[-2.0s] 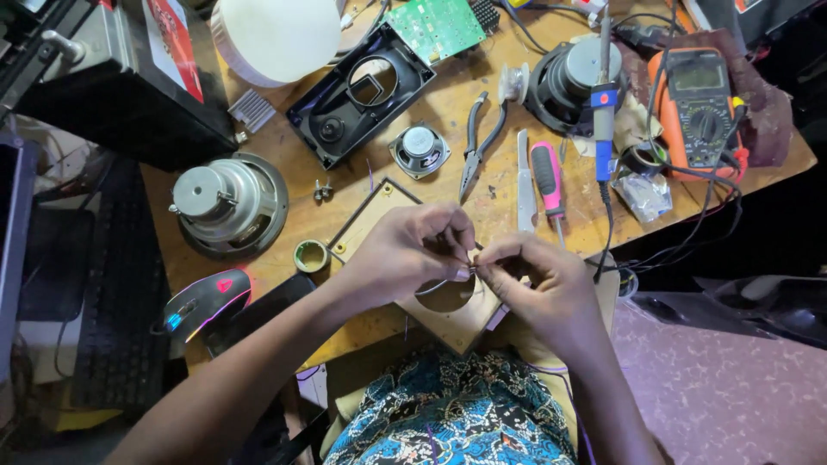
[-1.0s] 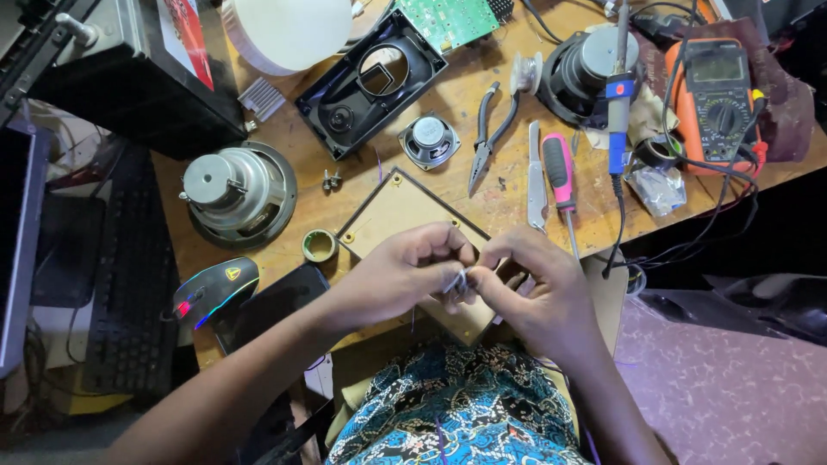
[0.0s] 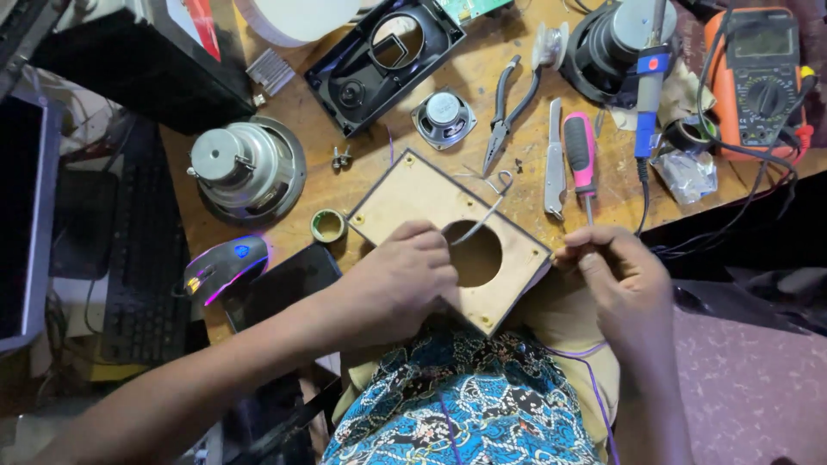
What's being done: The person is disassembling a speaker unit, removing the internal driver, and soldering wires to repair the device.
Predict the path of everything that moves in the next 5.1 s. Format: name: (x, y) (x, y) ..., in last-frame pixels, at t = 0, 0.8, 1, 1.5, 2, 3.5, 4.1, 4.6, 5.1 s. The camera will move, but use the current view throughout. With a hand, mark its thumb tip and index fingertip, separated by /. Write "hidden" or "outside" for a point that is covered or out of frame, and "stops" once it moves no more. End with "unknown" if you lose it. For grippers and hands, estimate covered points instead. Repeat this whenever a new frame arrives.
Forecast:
wooden speaker box with round cutout: (448, 242) (410, 169) (405, 169) (396, 200) (403, 212) (393, 168) (346, 176) (424, 205) (428, 210)
short grey wire: (485, 220) (483, 224) (543, 250) (659, 300) (564, 280) hidden hidden hidden hidden
long purple wire: (390, 147) (390, 147) (390, 147) (390, 147) (390, 147) (390, 147) (502, 224) (458, 261) (455, 248)
left hand: (453, 301)/(443, 290) (383, 97)/(397, 133) (352, 82)/(366, 114) (367, 117)/(395, 152) (403, 154)/(413, 163) (392, 200)/(385, 99) (352, 204)/(340, 104) (422, 211)/(422, 134) (440, 216)/(463, 199)
right hand: (584, 250)/(568, 243) (546, 267)/(538, 278) (653, 318)/(646, 323) (680, 358)/(659, 365) (636, 302)/(622, 295) (441, 289)/(438, 261) (508, 249)/(497, 245) (493, 269)/(479, 271) (475, 255)/(473, 259)

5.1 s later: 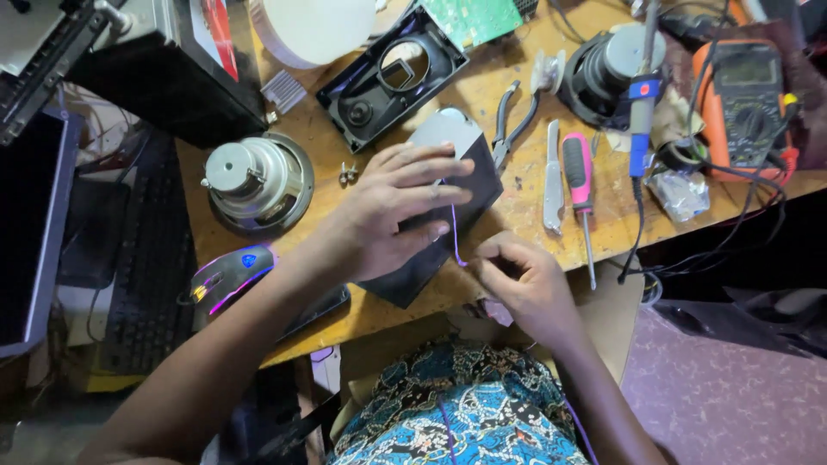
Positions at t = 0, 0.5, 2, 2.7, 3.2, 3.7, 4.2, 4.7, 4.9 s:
wooden speaker box with round cutout: (433, 217) (428, 216) (422, 222) (427, 244) (445, 240) (437, 254) (445, 243) stops
long purple wire: (457, 252) (450, 220) hidden hidden (447, 201) (444, 109) (501, 133) (498, 125) (492, 175)
left hand: (443, 223)/(466, 207) (442, 214)/(442, 221) (408, 199)/(437, 170) (414, 231)/(418, 229) (441, 198)/(452, 199) (471, 114)/(467, 107) (440, 206)/(450, 176) (442, 212)/(444, 209) (443, 215)/(437, 216)
right hand: (476, 264)/(474, 268) (441, 234)/(432, 247) (455, 246)/(455, 268) (503, 227)/(488, 207) (486, 221)/(534, 179) (464, 241)/(464, 195) (458, 159)/(445, 174) (505, 147)/(479, 156) (465, 193)/(446, 198)

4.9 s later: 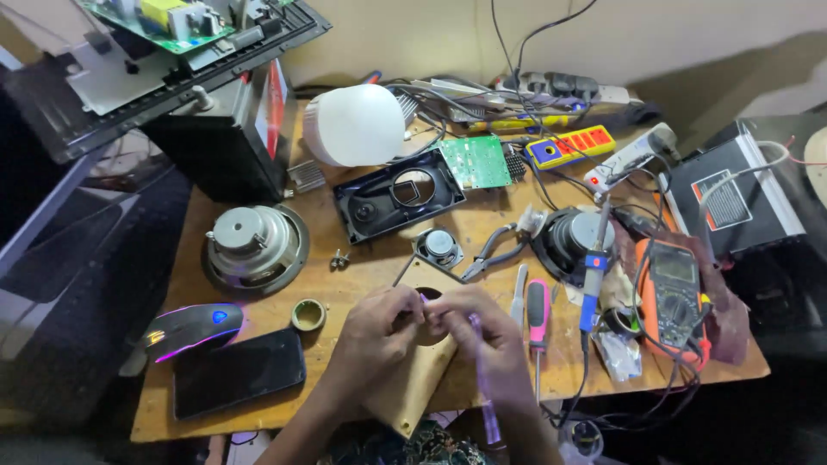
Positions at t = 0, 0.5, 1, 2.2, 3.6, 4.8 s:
long purple wire: (470, 318) (458, 334) (441, 308) (445, 311) (432, 303) (444, 320)
left hand: (418, 324)/(413, 324) (422, 319)/(419, 313) (423, 331)/(425, 315) (423, 324)/(421, 312) (423, 322)/(429, 305) (427, 329)/(441, 306)
right hand: (443, 314)/(425, 313) (433, 327)/(421, 315) (435, 307)/(441, 296) (443, 309)/(447, 304) (430, 306)/(443, 304) (500, 318)/(491, 310)

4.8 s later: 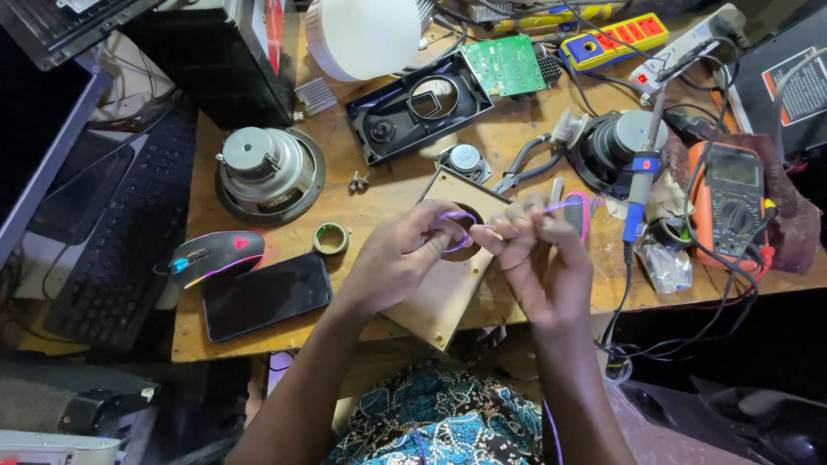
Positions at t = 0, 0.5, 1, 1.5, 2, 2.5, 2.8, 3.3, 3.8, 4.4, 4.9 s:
wooden speaker box with round cutout: (443, 262) (443, 262) (443, 262) (443, 262) (468, 335) stops
long purple wire: (472, 227) (522, 214) (411, 191) (421, 157) (445, 202) (520, 265) (535, 288) (489, 343) (487, 289) (477, 278) (514, 268)
left hand: (453, 237)/(468, 213) (456, 253)/(460, 262) (425, 214)/(439, 214) (440, 213)/(459, 213) (469, 250)/(475, 244) (488, 320)/(503, 302) (487, 320)/(495, 307) (489, 319)/(490, 318) (494, 300)/(484, 309) (484, 295)/(490, 292) (502, 297)/(516, 277)
right hand: (535, 223)/(524, 215) (625, 169)/(609, 160) (518, 294)/(510, 273) (441, 349)/(442, 347) (463, 336)/(463, 338) (498, 316)/(494, 321) (499, 311)/(494, 318) (511, 312)/(503, 321) (511, 318)/(499, 330) (526, 334)/(507, 347) (652, 288)/(632, 281)

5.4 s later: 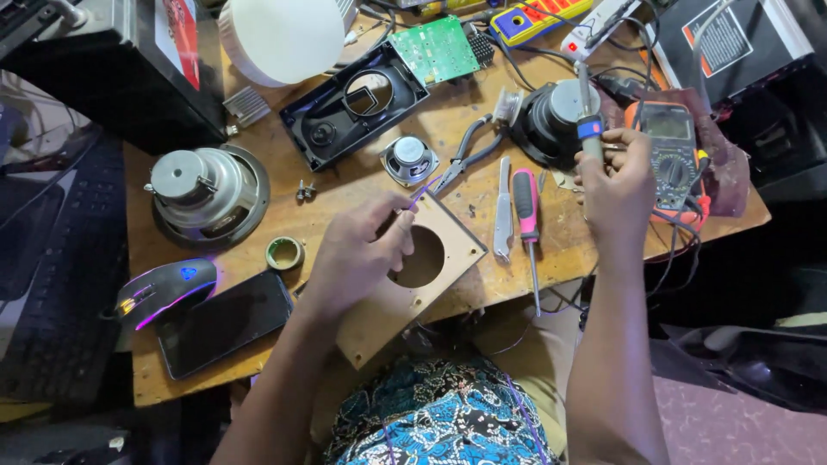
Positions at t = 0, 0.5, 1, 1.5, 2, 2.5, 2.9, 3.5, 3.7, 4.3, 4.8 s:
long purple wire: (415, 200) (424, 204) (428, 206) (404, 191) (394, 183) (395, 187) (396, 190) (396, 190) (398, 190) stops
blue and grey soldering iron: (589, 132) (589, 133) (613, 124) (487, 233) (462, 242) (459, 244) (459, 245) (457, 245) (458, 245) stops
left hand: (408, 218)/(421, 214) (412, 224)/(418, 220) (413, 221)/(414, 236) (386, 224)/(403, 193) (385, 200)/(388, 204) (384, 203)/(391, 198) (384, 202)/(388, 198) (386, 207)/(388, 205) (386, 207)/(388, 207) (385, 207)/(393, 212) (383, 209)/(394, 219)
right hand: (589, 157)/(607, 139) (583, 146)/(602, 123) (595, 114)/(593, 111) (484, 246)/(490, 209) (462, 258)/(471, 229) (460, 258)/(467, 232) (459, 259)/(466, 235) (457, 258)/(464, 235) (458, 260)/(465, 236) stops

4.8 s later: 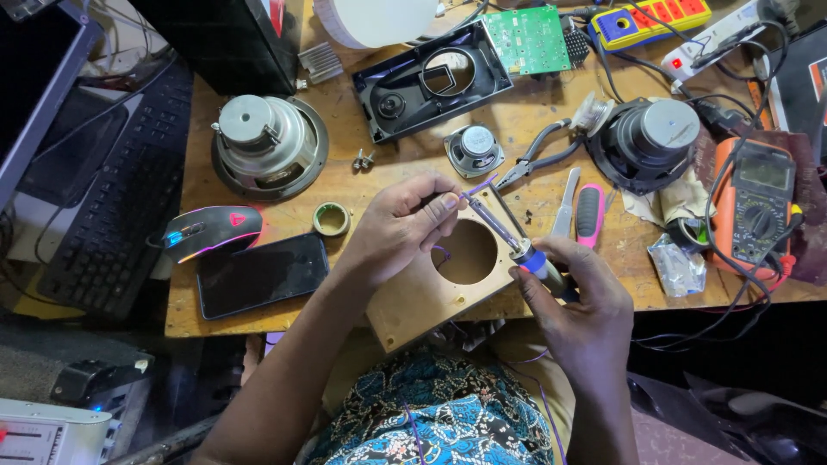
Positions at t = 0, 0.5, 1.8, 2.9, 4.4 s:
long purple wire: (477, 189) (476, 189) (484, 214) (490, 216) (497, 222)
blue and grey soldering iron: (532, 261) (532, 259) (520, 224) (579, 227) (588, 221)
left hand: (455, 199)/(463, 211) (452, 196)/(459, 216) (469, 217)/(471, 226) (472, 227)/(476, 225) (476, 236)/(472, 251)
right hand: (520, 274)/(535, 250) (518, 273)/(533, 249) (496, 226)/(499, 203) (537, 235)/(533, 220) (549, 234)/(544, 220)

